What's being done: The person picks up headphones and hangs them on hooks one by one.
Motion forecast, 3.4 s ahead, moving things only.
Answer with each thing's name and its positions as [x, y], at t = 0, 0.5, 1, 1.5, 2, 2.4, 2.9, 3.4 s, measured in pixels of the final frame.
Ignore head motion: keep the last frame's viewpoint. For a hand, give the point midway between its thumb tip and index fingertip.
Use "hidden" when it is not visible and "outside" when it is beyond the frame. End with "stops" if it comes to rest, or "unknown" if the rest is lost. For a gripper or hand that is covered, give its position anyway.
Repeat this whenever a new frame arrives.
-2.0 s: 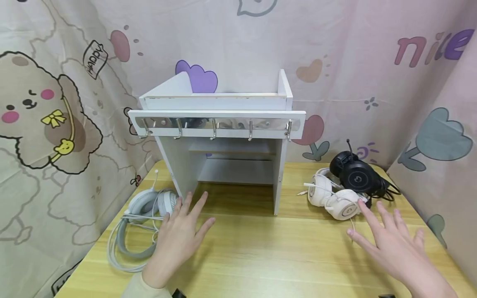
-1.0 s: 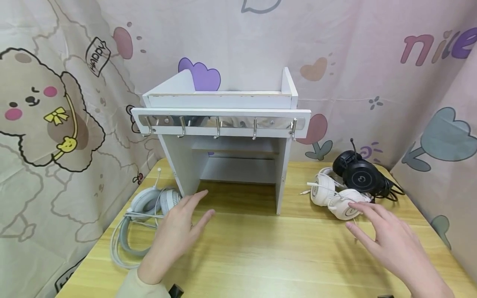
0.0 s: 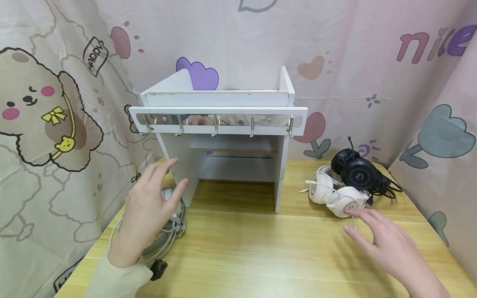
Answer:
left hand: [175, 171] [157, 149] [151, 133] [155, 116] [164, 108] [170, 106] [172, 103] [172, 102]
right hand: [342, 222] [341, 225] [341, 225] [342, 225] [342, 225] [343, 225] [346, 223] [366, 211]

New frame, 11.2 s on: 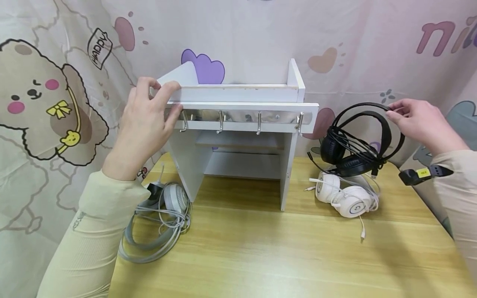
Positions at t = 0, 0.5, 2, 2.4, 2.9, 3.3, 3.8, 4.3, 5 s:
black headset: [361, 143] [363, 142] [370, 149] [370, 154] [369, 155] [374, 169] [361, 175] [338, 186] [309, 186]
right hand: [391, 109] [387, 104] [398, 106] [398, 109] [398, 110] [399, 111] [382, 124] [357, 139] [326, 138]

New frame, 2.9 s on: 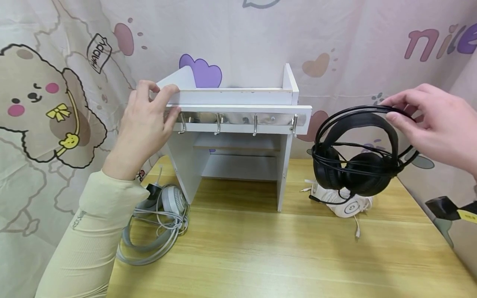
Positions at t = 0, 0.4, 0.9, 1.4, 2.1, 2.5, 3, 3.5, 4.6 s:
black headset: [360, 155] [365, 168] [352, 173] [331, 184] [303, 184] [287, 181] [278, 178] [273, 174] [269, 176]
right hand: [386, 112] [387, 112] [371, 125] [348, 138] [319, 138] [303, 137] [292, 135] [287, 135] [285, 139]

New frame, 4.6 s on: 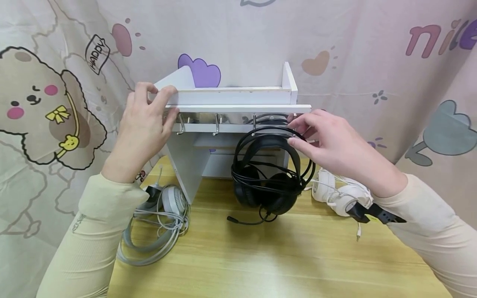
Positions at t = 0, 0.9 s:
right hand: [285, 135] [300, 136]

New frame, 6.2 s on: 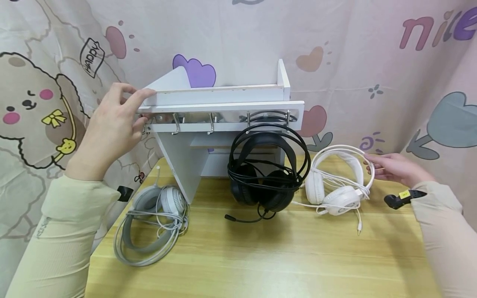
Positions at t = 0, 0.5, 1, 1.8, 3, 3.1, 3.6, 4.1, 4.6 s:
white headset: [338, 182] [339, 180] [338, 180] [340, 182] [353, 183] [356, 184] [365, 191] [356, 191] [326, 187]
right hand: [363, 162] [362, 155] [360, 152] [362, 152] [381, 147] [385, 147] [398, 142] [386, 136] [357, 135]

